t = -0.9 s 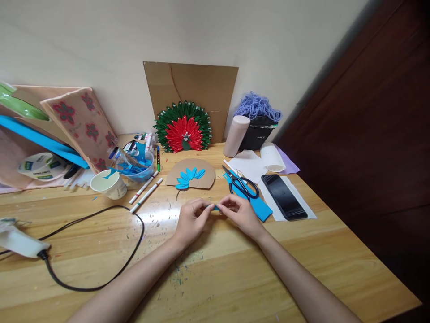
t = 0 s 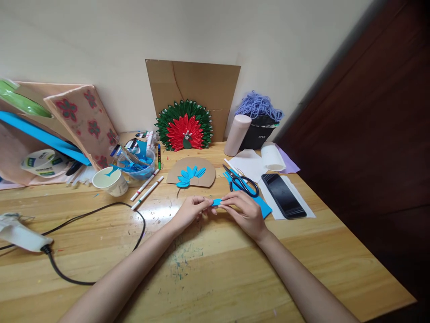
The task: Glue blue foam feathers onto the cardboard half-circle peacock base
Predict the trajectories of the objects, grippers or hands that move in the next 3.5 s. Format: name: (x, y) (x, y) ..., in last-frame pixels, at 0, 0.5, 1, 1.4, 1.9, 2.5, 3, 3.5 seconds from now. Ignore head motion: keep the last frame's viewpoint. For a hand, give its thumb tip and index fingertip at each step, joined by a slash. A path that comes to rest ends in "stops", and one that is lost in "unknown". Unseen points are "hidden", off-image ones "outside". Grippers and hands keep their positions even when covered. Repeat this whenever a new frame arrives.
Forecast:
left hand: (214, 200)/(217, 211) (214, 202)/(218, 209) (215, 202)/(218, 210) (217, 204)/(218, 212) (218, 205)/(218, 213) (219, 209)/(220, 215) (211, 206)/(210, 213) (213, 202)/(216, 205)

